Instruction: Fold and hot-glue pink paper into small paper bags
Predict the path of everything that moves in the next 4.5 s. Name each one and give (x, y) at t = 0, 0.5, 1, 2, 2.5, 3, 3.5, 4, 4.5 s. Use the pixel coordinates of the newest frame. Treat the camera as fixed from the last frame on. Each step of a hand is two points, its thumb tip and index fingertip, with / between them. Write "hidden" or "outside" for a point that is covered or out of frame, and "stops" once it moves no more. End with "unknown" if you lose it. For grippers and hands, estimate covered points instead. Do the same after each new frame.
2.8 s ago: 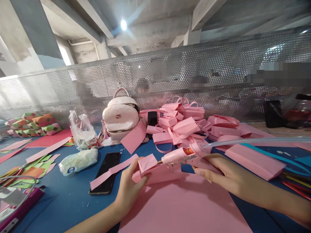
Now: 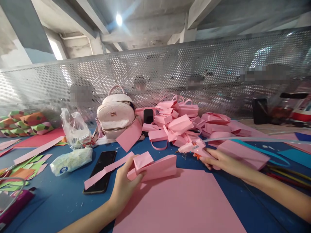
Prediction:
pink hot glue gun: (196, 149) (198, 152) (198, 154) stops
right hand: (197, 155)/(202, 161) (197, 161)/(196, 160) (200, 160)/(198, 151) (215, 146)/(217, 153) (214, 147)/(214, 153) (216, 145)/(214, 149) (216, 148)/(222, 159) (208, 162)/(227, 183) (174, 173)/(169, 166)

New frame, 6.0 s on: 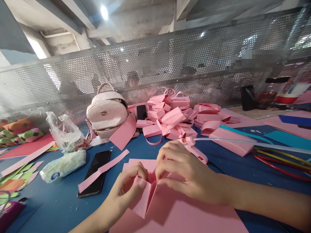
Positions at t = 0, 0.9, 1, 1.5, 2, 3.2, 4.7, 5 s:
folded pink paper bag: (147, 191) (148, 195) (148, 195) (148, 196) (148, 196) (148, 196) (151, 190) (153, 188)
left hand: (146, 177)/(142, 188) (153, 182)/(149, 192) (154, 183)/(150, 193) (156, 186)/(151, 195) (157, 186)/(151, 195) (147, 177)/(146, 197) (149, 191)/(151, 187) (151, 208)/(150, 188)
right hand: (159, 179)/(163, 183) (159, 179)/(162, 184) (159, 179)/(162, 184) (159, 180)/(163, 185) (159, 181)/(162, 185) (159, 176)/(160, 181) (158, 173)/(159, 179) (160, 172)/(157, 172)

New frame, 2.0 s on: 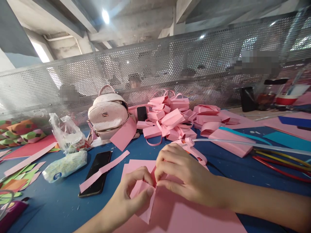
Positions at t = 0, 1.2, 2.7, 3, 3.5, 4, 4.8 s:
folded pink paper bag: (148, 194) (147, 193) (150, 189) (152, 187) (140, 163) (136, 155) (135, 156)
left hand: (156, 184)/(150, 194) (146, 176)/(146, 195) (149, 189)/(150, 186) (150, 205)/(149, 187) (147, 180)/(144, 184) (142, 173)/(142, 177) (141, 168)/(141, 179)
right hand: (158, 180)/(161, 183) (158, 175)/(159, 179) (157, 172)/(158, 178) (159, 171)/(156, 171) (165, 174)/(154, 166) (164, 177)/(150, 165) (162, 181)/(147, 169)

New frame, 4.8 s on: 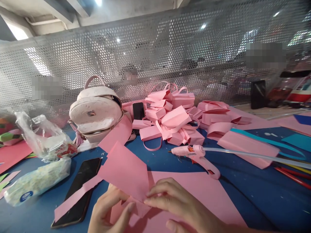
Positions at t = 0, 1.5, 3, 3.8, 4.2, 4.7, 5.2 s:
folded pink paper bag: (126, 176) (130, 177) (143, 175) (146, 175) stops
left hand: (134, 198)/(134, 210) (136, 202)/(136, 203) (140, 202)/(149, 204) (142, 202)/(148, 207) (140, 202)/(145, 206) stops
right hand: (165, 226)/(143, 202) (166, 223)/(147, 213) (174, 216)/(149, 211) (173, 218)/(150, 213) (173, 219)/(150, 213) (167, 210)/(154, 212) (168, 214)/(171, 213)

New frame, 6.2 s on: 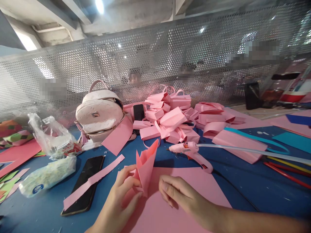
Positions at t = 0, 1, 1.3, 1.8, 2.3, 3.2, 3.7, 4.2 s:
folded pink paper bag: (145, 168) (135, 163) stops
left hand: (138, 189)/(142, 194) (136, 184)/(136, 188) (136, 183)/(135, 190) stops
right hand: (161, 179)/(169, 201) (165, 200)/(146, 188) (165, 201)/(146, 190) (164, 201)/(144, 191) (166, 202)/(145, 193) (166, 199)/(147, 188) (165, 200)/(145, 190) (165, 200)/(147, 192)

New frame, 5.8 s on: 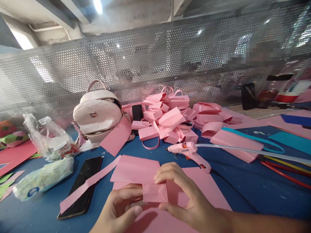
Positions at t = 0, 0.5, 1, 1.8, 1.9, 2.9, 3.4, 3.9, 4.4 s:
folded pink paper bag: (140, 177) (140, 177) (139, 174) (138, 171) (137, 171) (135, 168) (135, 168) (132, 166) (132, 166)
left hand: (144, 203)/(152, 194) (145, 204)/(152, 193) (144, 199)/(151, 190) (142, 195)/(149, 188) (139, 193)/(146, 186) (137, 189)/(143, 183) (136, 188)/(142, 182) (137, 185)/(142, 181) (136, 185)/(141, 180)
right hand: (157, 205)/(157, 185) (157, 204)/(156, 185) (164, 195)/(167, 191) (166, 200)/(167, 203) (166, 200)/(165, 205) (159, 188)/(166, 191) (158, 186)/(161, 190) (157, 184)/(156, 181) (158, 190)/(163, 191)

